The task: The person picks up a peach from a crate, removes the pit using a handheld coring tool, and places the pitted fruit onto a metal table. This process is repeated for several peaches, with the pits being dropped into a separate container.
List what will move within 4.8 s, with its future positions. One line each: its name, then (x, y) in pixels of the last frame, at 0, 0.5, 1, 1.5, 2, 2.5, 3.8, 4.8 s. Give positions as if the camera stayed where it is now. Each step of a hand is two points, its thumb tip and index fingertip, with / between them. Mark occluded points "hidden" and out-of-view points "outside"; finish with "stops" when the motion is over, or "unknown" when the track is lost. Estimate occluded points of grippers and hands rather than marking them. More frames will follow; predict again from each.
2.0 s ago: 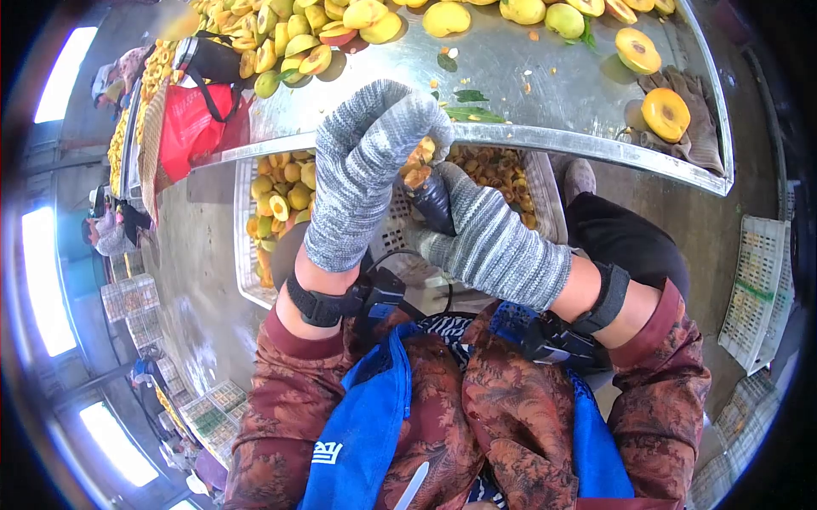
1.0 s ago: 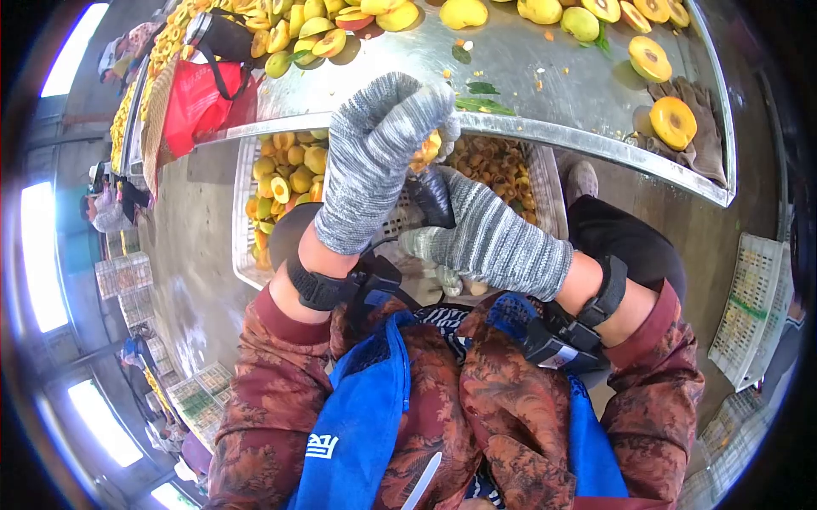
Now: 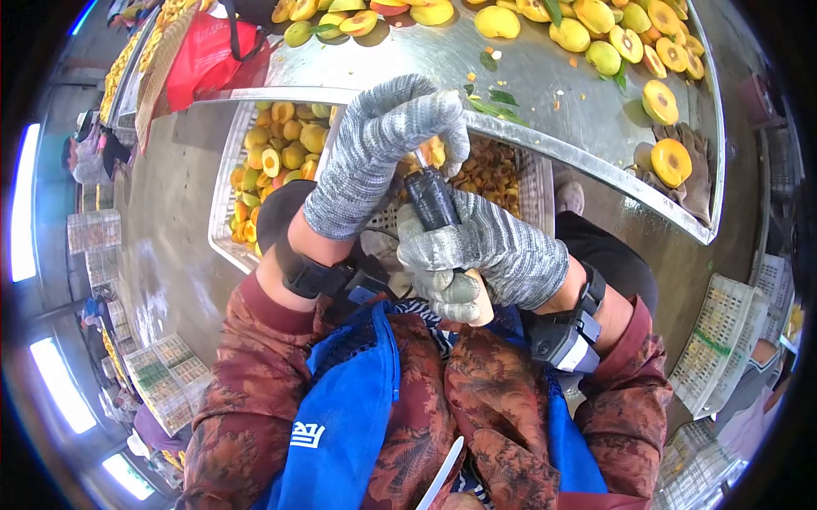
black-handled coring tool: (433, 201) (416, 191) (415, 179) (409, 187) (425, 188) (426, 184) (439, 144) (432, 171)
yellow peach half: (428, 153) (407, 148) (416, 138) (393, 127) (239, 146) hidden hidden hidden
yellow peach half: (359, 23) (359, 23) (359, 23) (359, 23) (359, 23) (363, 22) (417, 104) (402, 132)
left hand: (442, 98)/(453, 133) (434, 105)/(436, 123) (431, 89)/(439, 116) (373, 74)/(415, 104) (236, 119)/(240, 110) (359, 18)/(338, 7) (390, 60)/(428, 59) (407, 130)/(400, 78)
right hand: (418, 246)/(410, 250) (389, 231)/(396, 166) (400, 219)/(394, 217) (385, 222)/(393, 182) (450, 191)/(443, 174) (437, 200)/(440, 175) (425, 171)/(443, 125) (410, 193)/(438, 123)

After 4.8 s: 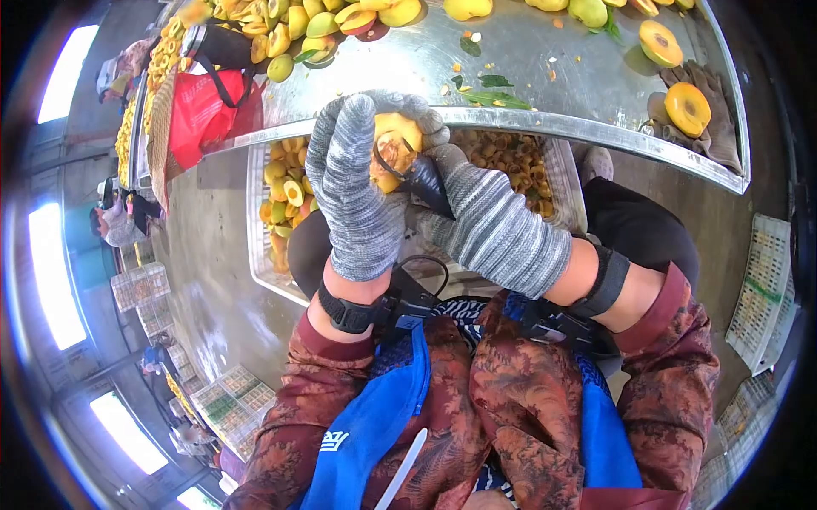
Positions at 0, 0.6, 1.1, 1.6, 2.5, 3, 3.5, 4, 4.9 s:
black-handled coring tool: (428, 185) (434, 191) (444, 189) (453, 188) (460, 193) (445, 196) (464, 103) (446, 148) (448, 171)
yellow peach half: (393, 149) (421, 147) (429, 154) (429, 132) hidden hidden hidden hidden hidden
red-blushed peach half: (359, 22) (359, 22) (359, 22) (359, 22) (359, 22) (365, 23) (387, 50) (406, 119) (410, 137)
left hand: (396, 146)/(368, 101) (413, 113)/(421, 98) (446, 119)/(449, 126) (408, 82)/(456, 95) (235, 137)/(227, 125) (361, 21)/(342, 1) (380, 33)/(385, 21) (392, 97)/(403, 80) (413, 129)/(396, 92)
right hand: (410, 212)/(423, 133) (422, 231)/(435, 154) (423, 234)/(425, 171) (425, 248)/(429, 242) (488, 192)/(480, 180) (467, 209)/(459, 177) (436, 139)/(461, 94) (435, 185)/(444, 117) (435, 198)/(447, 140)

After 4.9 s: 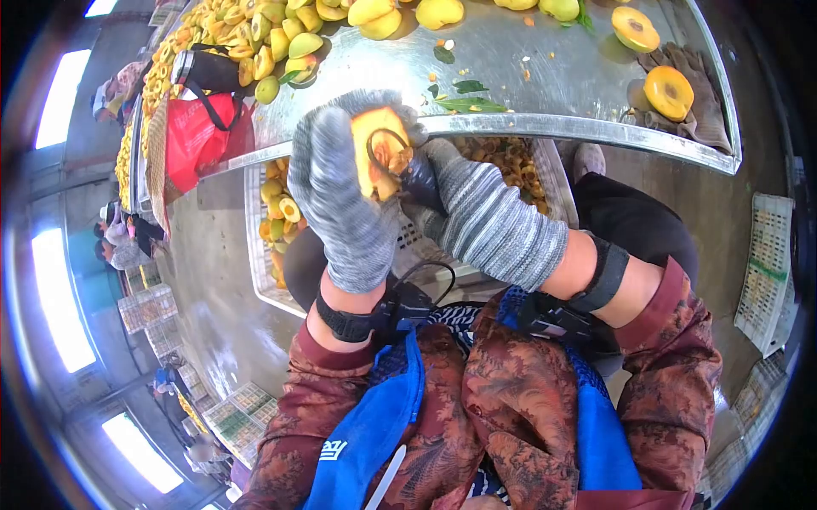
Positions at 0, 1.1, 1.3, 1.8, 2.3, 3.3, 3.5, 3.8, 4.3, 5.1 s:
black-handled coring tool: (420, 181) (417, 219) (417, 219) (420, 211) (399, 218) (390, 184) (390, 186) (421, 197) (416, 184) (405, 142)
red-blushed peach half: (379, 152) (369, 173) (371, 171) (373, 157) (368, 181) (350, 165) (299, 181) hidden hidden hidden
yellow peach half: (369, 10) (369, 10) (369, 10) (369, 10) (369, 10) (369, 10) (369, 10) (369, 10) (378, 7) (360, 121)
left hand: (374, 146)/(358, 111) (338, 163)/(384, 129) (366, 156)/(390, 127) (378, 125)/(404, 116) (396, 140)/(405, 150) (347, 144)/(343, 113) (296, 154)/(297, 145) (257, 138)/(237, 122) (393, 7)/outside (328, 104)/(353, 77)
right hand: (410, 208)/(418, 151) (407, 262)/(410, 180) (406, 266)/(407, 185) (400, 254)/(403, 182) (378, 270)/(393, 241) (406, 195)/(394, 152) (419, 183)/(411, 168) (451, 186)/(441, 175) (453, 183)/(443, 161) (396, 168)/(403, 124)

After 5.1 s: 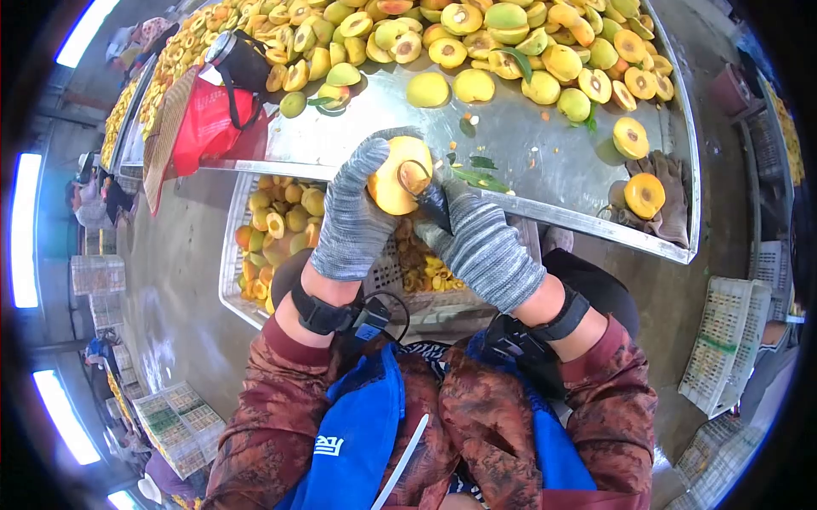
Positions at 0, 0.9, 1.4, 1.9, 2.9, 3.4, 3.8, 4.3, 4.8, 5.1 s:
black-handled coring tool: (434, 204) (432, 239) (428, 248) (427, 249) (464, 192) (447, 203) (442, 228) (440, 255) (435, 266) (431, 269)
yellow peach half: (400, 175) (418, 198) (404, 192) hidden hidden hidden hidden hidden hidden hidden
yellow peach half: (428, 89) (428, 89) (428, 89) (428, 89) (405, 134) (414, 177) (421, 196) (424, 216) (421, 224) (430, 231)
left hand: (389, 156)/(410, 137) (424, 200)/(437, 172) (408, 189)/(406, 167) (281, 192)/(275, 173) (368, 89)/(423, 96) (379, 149)/(420, 131) (384, 170)/(422, 151) (395, 191)/(417, 171) (434, 236)/(430, 186) (423, 206)/(440, 187)
right hand: (421, 224)/(435, 188) (413, 268)/(425, 225) (416, 279)/(416, 261) (441, 263)/(442, 239) (437, 221)/(460, 178) (435, 228)/(448, 173) (434, 257)/(447, 192) (424, 282)/(439, 217) (417, 299)/(434, 239) (415, 301)/(431, 236)

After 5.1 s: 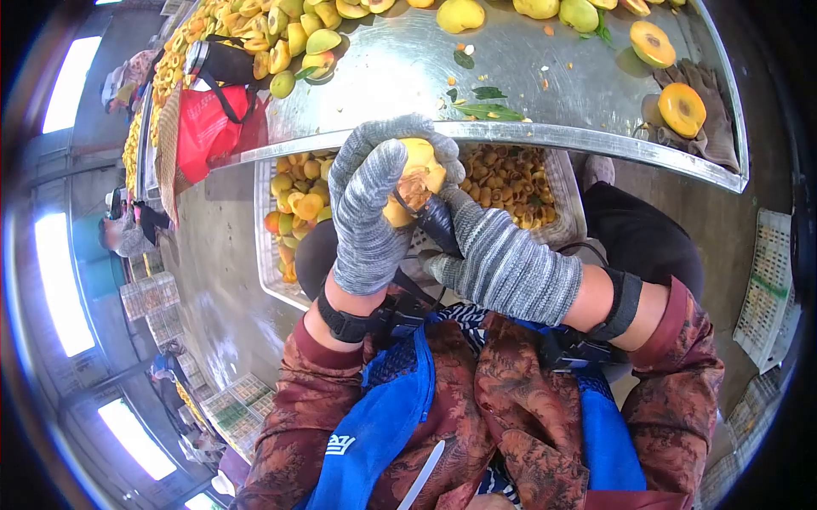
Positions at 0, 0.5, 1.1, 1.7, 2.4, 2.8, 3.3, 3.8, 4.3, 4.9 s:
black-handled coring tool: (437, 223) (435, 224) (435, 224) (438, 192) (421, 182) (413, 181) (412, 178) (433, 184) (393, 180) (418, 173)
yellow peach half: (412, 178) (398, 158) (417, 169) (398, 160) (376, 179) (333, 175) (343, 193) (245, 240) (257, 227) hidden
peach pit with flesh: hidden hidden hidden (452, 144) (434, 82) stops
left hand: (389, 151)/(415, 125) (413, 152)/(425, 121) (420, 135)/(451, 137) (399, 150)/(383, 120) (372, 158)/(386, 142) (322, 152)/(335, 141) (328, 172)/(341, 150) (237, 228)/(234, 216) (240, 206)/(245, 193) outside
right hand: (423, 263)/(432, 184) (413, 278)/(411, 225) (420, 273)/(428, 275) (440, 213)/(437, 171) (439, 183)/(428, 162) (443, 177)/(437, 165) (443, 174)/(437, 163) (459, 181)/(458, 171) (391, 196)/(398, 173) (425, 180)/(426, 157)

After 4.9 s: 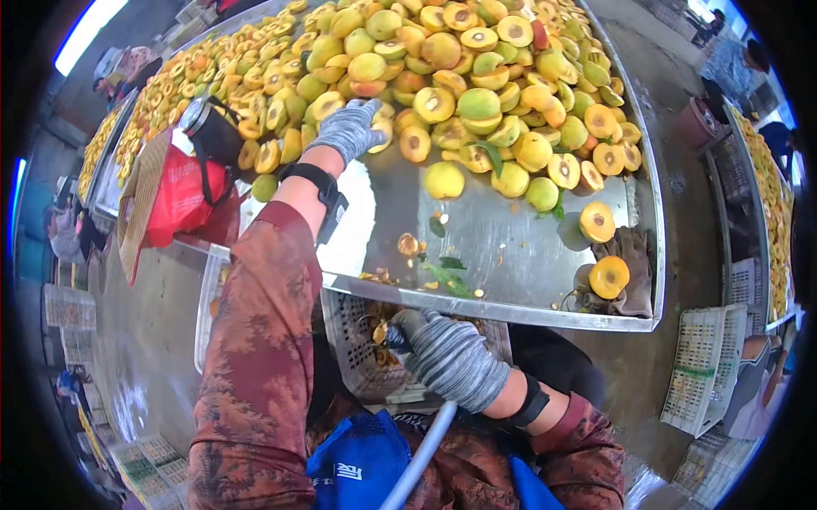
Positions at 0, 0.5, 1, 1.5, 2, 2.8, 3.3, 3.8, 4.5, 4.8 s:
black-handled coring tool: (396, 338) (411, 325) (404, 315) (403, 329) (401, 352) (392, 350) (390, 366) (384, 356) (367, 391) (371, 397)
pale yellow peach half: hidden (334, 179) (369, 293) (382, 322) (392, 348) (380, 342) (371, 351) (362, 346) (349, 387) (347, 396)
yellow peach half with pit: (379, 133) (375, 195) stops
yellow-green peach half: hidden (350, 210) (345, 239) stops
left hand: (379, 135)/(373, 100) (348, 191)/(340, 158) (329, 271)/(366, 256) (379, 310)/(381, 280) (365, 352)/(382, 306) (349, 341)/(367, 303) (350, 357)/(351, 312) (332, 344)/(348, 306) (312, 380)/(341, 347) (349, 395)/(360, 365)
right hand: (402, 345)/(404, 326) (397, 345)/(404, 316) (388, 337)/(407, 312) (393, 356)/(404, 316) (388, 373)/(396, 337) (378, 371)/(391, 336) (375, 388)/(384, 350) (370, 376)/(381, 339) (359, 416)/(358, 362) (367, 421)/(361, 374)

